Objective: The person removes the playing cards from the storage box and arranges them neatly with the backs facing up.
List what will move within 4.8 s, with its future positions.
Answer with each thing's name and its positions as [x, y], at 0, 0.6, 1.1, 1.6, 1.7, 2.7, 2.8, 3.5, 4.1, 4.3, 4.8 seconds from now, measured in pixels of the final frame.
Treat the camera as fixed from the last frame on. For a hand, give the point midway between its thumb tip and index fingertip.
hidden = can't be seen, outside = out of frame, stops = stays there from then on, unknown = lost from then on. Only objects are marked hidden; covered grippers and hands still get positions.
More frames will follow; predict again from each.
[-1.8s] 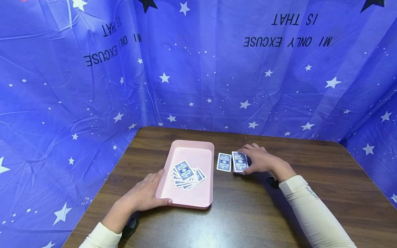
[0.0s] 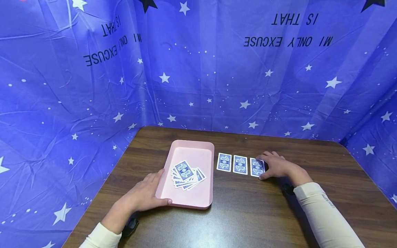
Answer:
right hand: [258, 169] [233, 159] [210, 159] [193, 164] [189, 165] [182, 171] stops

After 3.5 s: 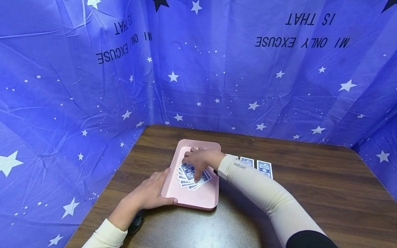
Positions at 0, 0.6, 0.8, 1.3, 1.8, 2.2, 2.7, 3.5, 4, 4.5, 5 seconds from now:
blue-backed playing card: [190, 171] [190, 171] [190, 171] [191, 170] [192, 166] [198, 164] [208, 161] [238, 162] [257, 167] [274, 171] [285, 173]
right hand: [188, 174] [188, 174] [188, 173] [189, 172] [191, 169] [196, 167] [207, 163] [237, 164] [256, 169] [273, 173] [284, 177]

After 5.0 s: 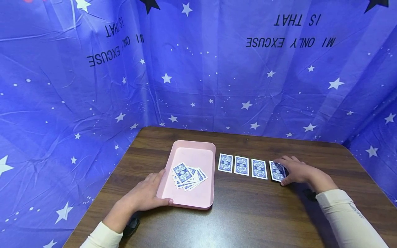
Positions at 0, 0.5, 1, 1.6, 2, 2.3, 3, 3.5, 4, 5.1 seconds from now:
right hand: [277, 174] [277, 175] [278, 176] [260, 166] [239, 161] [223, 159] [193, 167] [184, 170] [181, 173] [179, 177]

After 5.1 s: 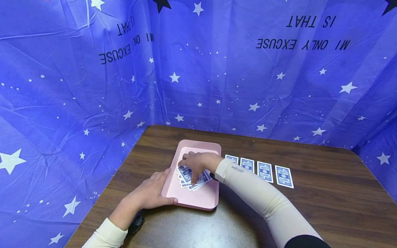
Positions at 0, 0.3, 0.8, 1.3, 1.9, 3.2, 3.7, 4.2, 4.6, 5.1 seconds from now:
blue-backed playing card: [187, 173] [187, 173] [187, 172] [190, 168] [205, 164] [246, 169] [266, 171] [285, 175] [297, 178] [304, 179]
right hand: [184, 177] [184, 176] [185, 175] [188, 171] [203, 167] [244, 170] [264, 173] [283, 177] [295, 180] [303, 182]

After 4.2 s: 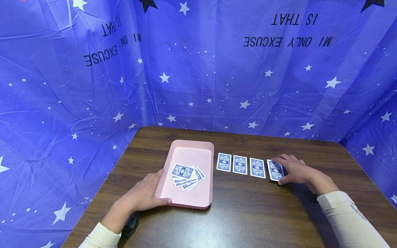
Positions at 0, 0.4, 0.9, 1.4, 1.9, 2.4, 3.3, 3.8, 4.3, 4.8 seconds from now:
blue-backed playing card: [276, 170] [287, 172] [294, 174] stops
right hand: [275, 172] [286, 175] [293, 177] [294, 177] [293, 177] [267, 163] [213, 159] [195, 163] [186, 170] [182, 173]

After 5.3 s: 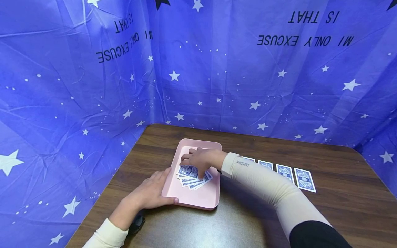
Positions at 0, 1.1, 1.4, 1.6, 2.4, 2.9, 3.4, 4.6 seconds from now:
blue-backed playing card: [189, 172] [189, 172] [189, 172] [189, 172] [197, 167] [212, 164] [234, 162] [304, 172]
right hand: [189, 174] [187, 176] [187, 176] [187, 175] [194, 169] [210, 166] [232, 165] [300, 173]

